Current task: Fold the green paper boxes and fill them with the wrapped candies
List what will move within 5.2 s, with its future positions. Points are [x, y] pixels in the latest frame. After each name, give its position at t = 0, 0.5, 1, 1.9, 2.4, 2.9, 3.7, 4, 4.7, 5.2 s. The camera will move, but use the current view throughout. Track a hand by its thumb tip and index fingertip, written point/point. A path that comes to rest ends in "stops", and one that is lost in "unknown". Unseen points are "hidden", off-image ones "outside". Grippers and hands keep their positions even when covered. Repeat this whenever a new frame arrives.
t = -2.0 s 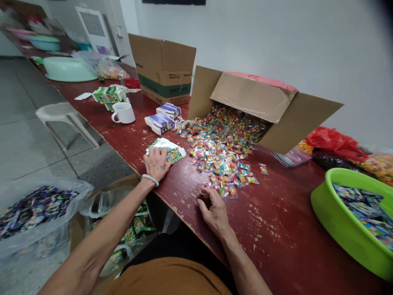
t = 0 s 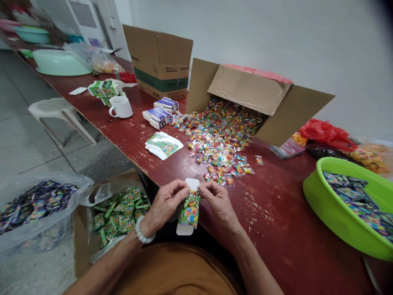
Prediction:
green printed paper box: [190, 209] [186, 205] [184, 204] [187, 204] [187, 207] [187, 218] [180, 203] [186, 205] [184, 202] [186, 207]
candy in clear wrapper: hidden hidden hidden hidden hidden [207, 178] [200, 190] [199, 195] hidden hidden
left hand: [191, 190]/[190, 194] [191, 188]/[191, 185] [187, 181]/[198, 183] [190, 181]/[200, 182] [192, 184]/[200, 185] [192, 209]/[193, 201] [184, 205]/[185, 198] [194, 211]/[196, 201] [187, 182]/[197, 193] [190, 182]/[199, 187]
right hand: [199, 188]/[200, 193] [197, 191]/[196, 192] [192, 191]/[192, 192] [195, 191]/[196, 194] [195, 196]/[191, 198] [207, 186]/[205, 176] [209, 186]/[203, 185] [208, 191]/[204, 192] [206, 187]/[206, 178] [198, 197]/[193, 195]

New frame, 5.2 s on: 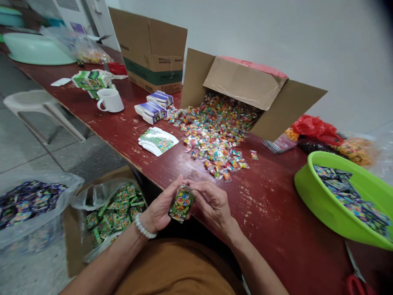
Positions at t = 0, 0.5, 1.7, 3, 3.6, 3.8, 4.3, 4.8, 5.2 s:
green printed paper box: [182, 204] [183, 203] [127, 197] hidden hidden hidden hidden hidden hidden
green printed paper box: hidden hidden hidden [185, 190] [185, 215] [185, 215] [184, 208] [184, 209] [183, 211]
left hand: [185, 178]/[195, 183] [187, 178]/[199, 181] [139, 196]/[137, 184] [181, 187]/[175, 184] [189, 222]/[198, 231] [188, 221]/[200, 225] [186, 210]/[202, 212] [191, 212]/[194, 226] [191, 209]/[194, 225]
right hand: [194, 193]/[189, 191] [189, 190]/[192, 191] [177, 211]/[181, 184] [200, 181]/[199, 173] [197, 193]/[192, 185] [197, 192]/[194, 180] [196, 197]/[194, 189] [198, 205]/[192, 203] [195, 204]/[194, 205]

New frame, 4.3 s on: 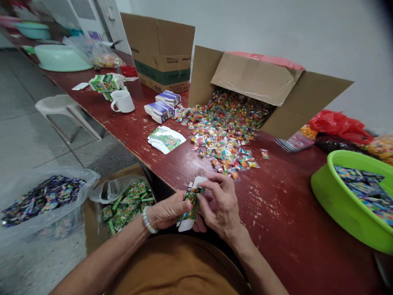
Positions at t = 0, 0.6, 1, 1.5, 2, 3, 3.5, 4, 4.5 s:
green printed paper box: [191, 204] [191, 205] [190, 208] [189, 212] [192, 198] [200, 198] [197, 207] [194, 202] [197, 201]
left hand: [192, 206]/[208, 210] [197, 209]/[200, 223] [197, 206]/[201, 222] [200, 207]/[198, 220] [205, 198]/[204, 204] [202, 190]/[198, 181] [202, 191]/[198, 189] [196, 181]/[208, 197] [197, 178]/[210, 200]
right hand: [203, 195]/[201, 186] [205, 202]/[199, 200] [202, 202]/[201, 202] [198, 200]/[202, 194] [204, 185]/[201, 193] [206, 186]/[208, 181] [205, 187]/[205, 179] [205, 191]/[202, 190] [204, 185]/[204, 187]

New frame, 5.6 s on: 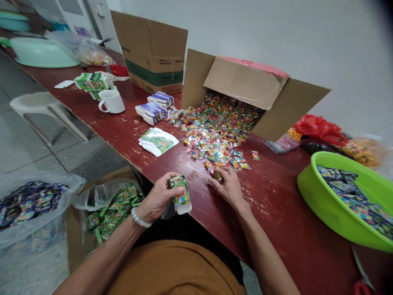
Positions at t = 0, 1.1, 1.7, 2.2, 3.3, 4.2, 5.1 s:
green printed paper box: [180, 193] [172, 189] [185, 198] [187, 199] [188, 206] [186, 208] [153, 199]
candy in clear wrapper: [217, 175] [205, 189] [191, 193] hidden hidden hidden hidden
left hand: [187, 189]/[181, 179] [179, 190]/[179, 182] [193, 205]/[188, 202] [199, 213]/[195, 200] [196, 187]/[201, 192] [192, 184]/[201, 185] [153, 188]/[159, 189]
right hand: [213, 177]/[216, 170] [208, 190]/[209, 191] [196, 193]/[192, 195] [197, 199]/[192, 202] [199, 191]/[197, 190] [193, 198]/[193, 198] [170, 226]/[173, 193]

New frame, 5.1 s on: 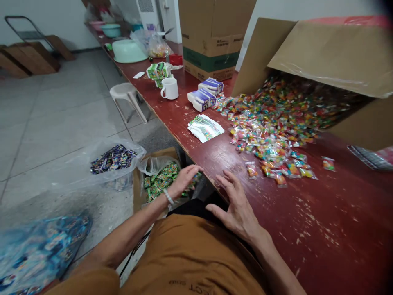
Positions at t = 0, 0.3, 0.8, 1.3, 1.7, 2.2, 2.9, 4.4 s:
green printed paper box: hidden hidden [206, 129] [217, 138] [228, 199] [232, 199] [241, 187] [231, 195]
left hand: [198, 168]/[201, 170] [159, 155]/[160, 148] [212, 136]/[206, 129] [214, 142]/[211, 140] [234, 209]/[242, 220] [237, 211]/[244, 220] [242, 186]/[235, 166] [236, 172]/[249, 181]
right hand: [211, 205]/[217, 177] [220, 203]/[221, 186] [220, 199]/[217, 190] [229, 191]/[233, 178] [239, 186]/[235, 175] [236, 194]/[243, 166] [252, 180]/[255, 169] [241, 182]/[239, 182]

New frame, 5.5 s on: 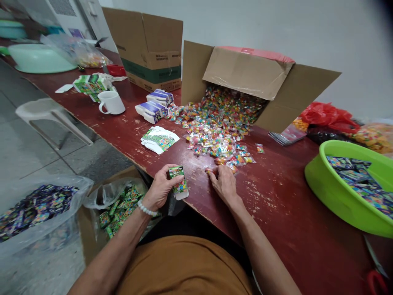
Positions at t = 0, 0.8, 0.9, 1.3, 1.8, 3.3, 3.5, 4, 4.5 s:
green printed paper box: [178, 181] [187, 201] [195, 209] [192, 208] [191, 210] [186, 204] stops
candy in clear wrapper: [209, 170] [198, 190] [202, 193] hidden hidden hidden hidden hidden hidden
left hand: [187, 178]/[181, 169] [192, 208]/[193, 192] [196, 219]/[201, 201] [198, 206]/[201, 196] [194, 191]/[198, 194] [192, 181]/[202, 188] [193, 185]/[200, 186] [189, 178]/[201, 190] [190, 186]/[197, 188]
right hand: [210, 171]/[213, 174] [202, 191]/[202, 188] [204, 192]/[203, 189] [204, 196]/[203, 191] [201, 198]/[200, 194] [194, 193]/[193, 196] [194, 193]/[193, 199] [191, 194]/[189, 196] [191, 198]/[190, 193]

